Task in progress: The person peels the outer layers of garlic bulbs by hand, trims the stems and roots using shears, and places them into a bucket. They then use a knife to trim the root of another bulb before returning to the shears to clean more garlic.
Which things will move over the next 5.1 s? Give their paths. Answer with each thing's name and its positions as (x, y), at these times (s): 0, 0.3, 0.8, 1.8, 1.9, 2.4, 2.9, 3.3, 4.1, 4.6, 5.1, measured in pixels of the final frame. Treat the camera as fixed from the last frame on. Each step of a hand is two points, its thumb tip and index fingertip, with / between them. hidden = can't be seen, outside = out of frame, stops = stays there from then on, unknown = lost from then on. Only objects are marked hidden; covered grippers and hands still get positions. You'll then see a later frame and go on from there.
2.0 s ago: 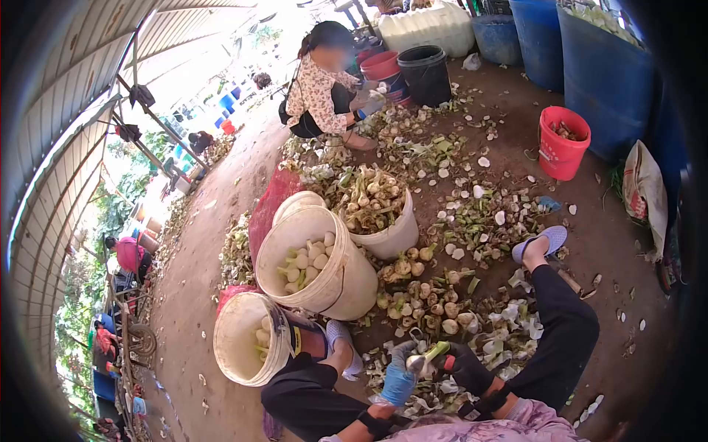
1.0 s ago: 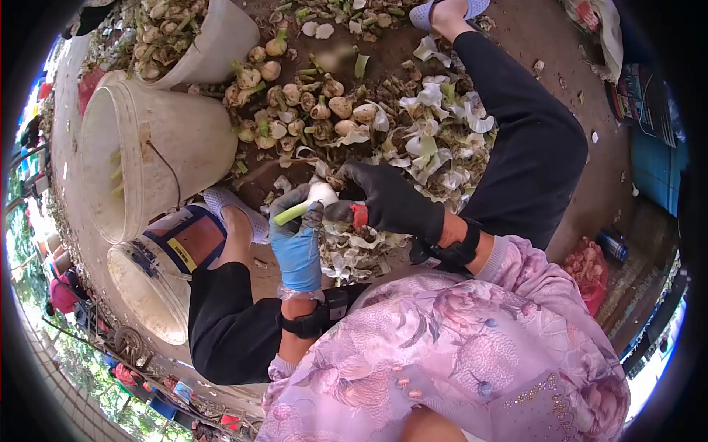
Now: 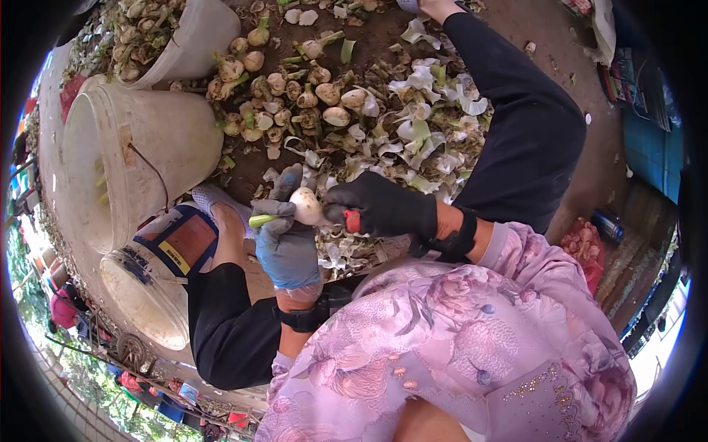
small red-handled cutting tool: (351, 221) (342, 218) (375, 164) (423, 180) (418, 183) (427, 140) (433, 108) (436, 87) (354, 229) (333, 227) (345, 150)
garlic bulb with green stem: (305, 206) (313, 201) (234, 209) hidden hidden hidden hidden hidden hidden hidden hidden
garlic bulb with green stem: (353, 98) (353, 98) (353, 98) hidden hidden hidden hidden (445, 116) (307, 241) (296, 231) (70, 232)
left hand: (286, 222)/(288, 206) (304, 222)/(304, 205) (201, 227)/(204, 203) (385, 170)/(366, 141) (421, 202)/(400, 163) unknown
right hand: (341, 216)/(338, 207) (330, 213)/(336, 193) (378, 163)/(378, 150) (437, 163)/(438, 123) (427, 166)/(427, 131) unknown

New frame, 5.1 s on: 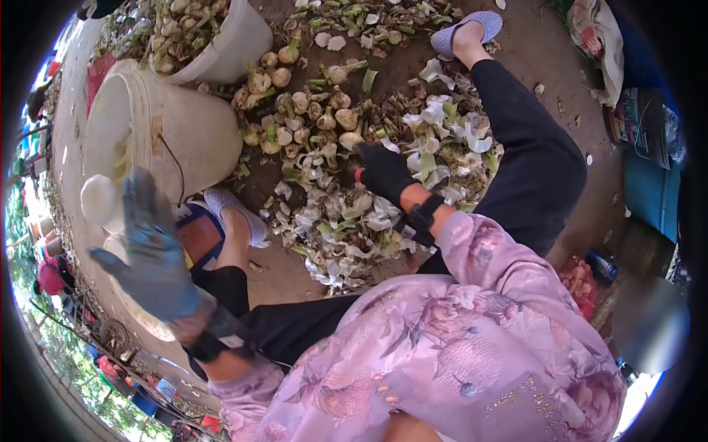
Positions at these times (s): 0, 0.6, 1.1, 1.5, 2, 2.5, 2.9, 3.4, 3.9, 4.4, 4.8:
small red-handled cutting tool: (357, 173) (369, 200) (370, 229) (374, 221) (402, 197) (366, 258) (363, 266) (415, 206) (389, 231) (391, 196) (362, 198)
garlic bulb with green stem: (351, 140) (316, 202) (323, 220) (319, 235) (326, 235) (334, 232) (335, 235) (329, 228) (343, 244) (351, 247) (176, 284)
left hand: (107, 239)/(136, 185) (323, 202)/(308, 186) (355, 246)/(316, 215) (296, 235)/(333, 239) (285, 244)/(317, 221) (317, 237)/(331, 226) (320, 243)/(331, 230) (300, 231)/(330, 221) (346, 249)/(348, 232) (367, 266)/(350, 229) (189, 294)/(179, 275)
right hand: (356, 172)/(360, 158) (341, 201)/(341, 187) (353, 223)/(346, 205) (353, 233)/(341, 225) (390, 183)/(388, 157) (365, 250)/(361, 235) (365, 256)/(361, 246) (401, 187)/(395, 175) (389, 225)/(386, 216) (384, 213)/(374, 203) (361, 205)/(361, 195)

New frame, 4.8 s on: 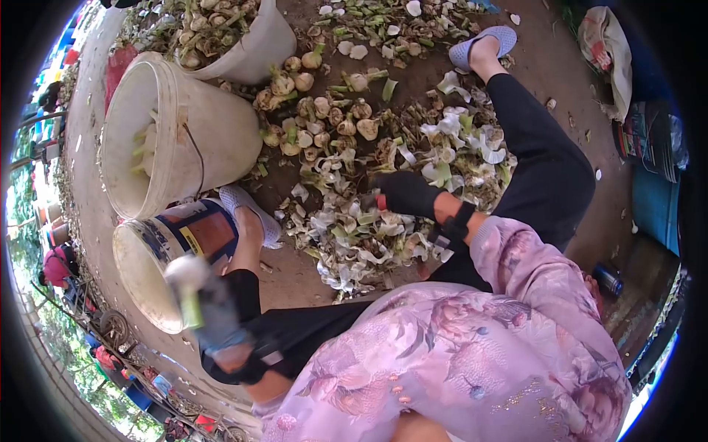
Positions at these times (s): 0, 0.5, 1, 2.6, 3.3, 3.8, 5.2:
small red-handled cutting tool: (381, 201) (368, 140) (380, 201) (444, 183) (410, 215) (402, 203) (409, 182)
garlic bulb with green stem: (367, 128) (361, 163) (353, 209) (353, 199) (349, 207) hidden hidden
garlic bulb with thin pale stem: hidden hidden hidden hidden hidden (392, 185) (374, 196)
left hand: (203, 284)/(193, 264) (326, 208)/(323, 199) (367, 214)/(340, 185) (322, 177)/(346, 176) (311, 183)/(344, 176) (287, 198)/(287, 195) (384, 213)/(356, 175)
right hand: (379, 208)/(379, 199) (363, 138)/(368, 121) (359, 200)/(368, 192) (435, 173)/(432, 144) (400, 213)/(399, 194) (382, 202)/(386, 168) (391, 167)/(390, 174)

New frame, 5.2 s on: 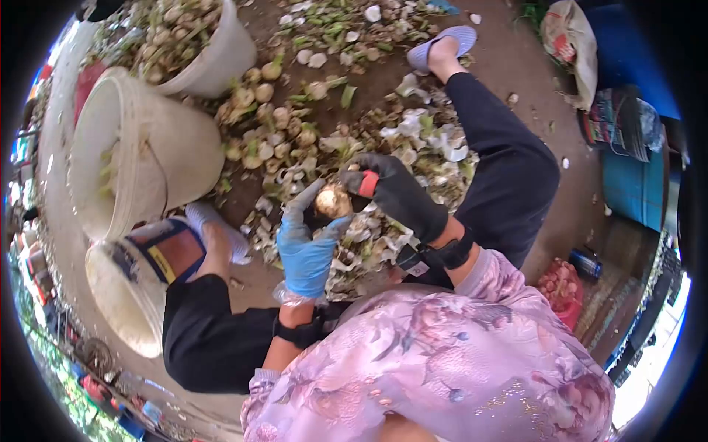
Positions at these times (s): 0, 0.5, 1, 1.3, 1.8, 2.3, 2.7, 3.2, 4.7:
small red-handled cutting tool: (367, 185) (359, 196) (386, 77) (392, 88) (382, 188) (344, 223) (367, 201) (341, 243) (364, 213)
garlic bulb with thin pale stem: (333, 201) (313, 200) (357, 68) (363, 83) (349, 192) (302, 215) (298, 218) (307, 227) (333, 255)
left hand: (344, 217)/(314, 181) (327, 209)/(305, 187) (339, 154)/(318, 139) (344, 164)/(317, 139) (365, 203)/(343, 170) (308, 206)/(300, 188) (280, 212)/(302, 203) (281, 208)/(316, 224) (320, 245)/(337, 234)
right hand: (347, 171)/(348, 178) (338, 190)/(328, 189) (372, 77)/(362, 70) (380, 88)/(368, 94) (364, 179)/(362, 184) (338, 210)/(335, 202) (356, 195)/(348, 164) (339, 238)/(336, 226) (360, 216)/(354, 207)

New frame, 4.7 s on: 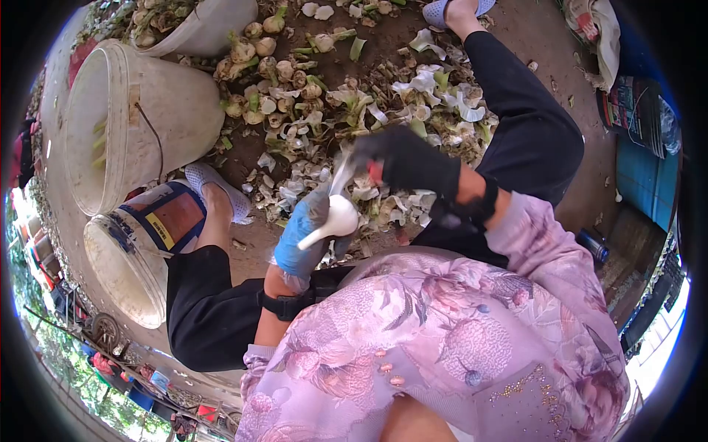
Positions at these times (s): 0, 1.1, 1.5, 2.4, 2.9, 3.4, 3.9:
small red-handled cutting tool: (374, 170) (311, 69) (367, 157) (381, 150) (368, 144) (353, 171) (369, 173)
garlic bulb with thick green stem: hidden hidden (301, 156) (334, 170) (327, 167) (324, 166) (312, 176)
left hand: (324, 205)/(343, 192) (301, 152)/(293, 146) (296, 160)/(285, 141) (311, 166)/(327, 148) (308, 154)/(307, 140) (313, 167)/(312, 148) (282, 165)/(295, 144)
right hand: (369, 173)/(362, 162) (312, 71)/(311, 49) (342, 145)/(335, 114) (367, 151)/(356, 146) (355, 141)/(347, 138) (338, 171)/(339, 155) (368, 162)/(364, 140)

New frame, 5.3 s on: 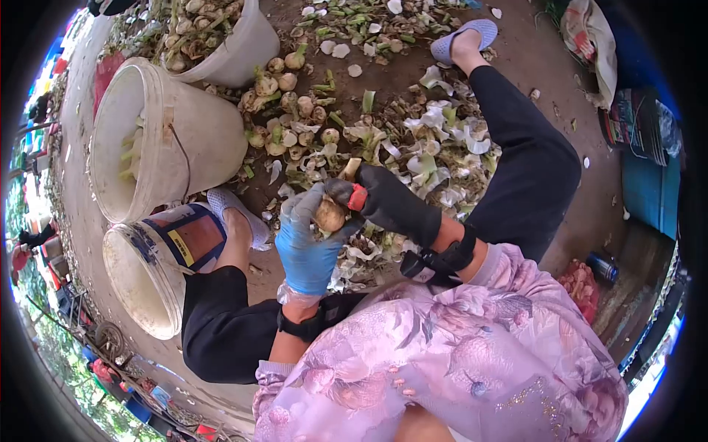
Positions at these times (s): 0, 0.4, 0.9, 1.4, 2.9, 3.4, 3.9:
small red-handled cutting tool: (356, 198) (384, 212) (388, 196) (353, 143) (394, 237) (518, 210) (360, 172)
garlic bulb with slim green stem: (329, 214) (330, 216) (329, 206) (311, 150) (362, 213) (323, 199) (122, 160)
left hand: (353, 223)/(323, 190) (343, 227)/(328, 192) (302, 179)/(336, 181) (314, 134)/(294, 123) (343, 188)/(359, 188) (300, 192)/(317, 174) (214, 205)/(238, 183)
right hand: (337, 193)/(343, 189) (360, 207)/(346, 197) (361, 192)/(350, 172) (342, 146)/(330, 139) (380, 228)/(376, 222) (492, 210)/(477, 214) (349, 166)/(351, 145)

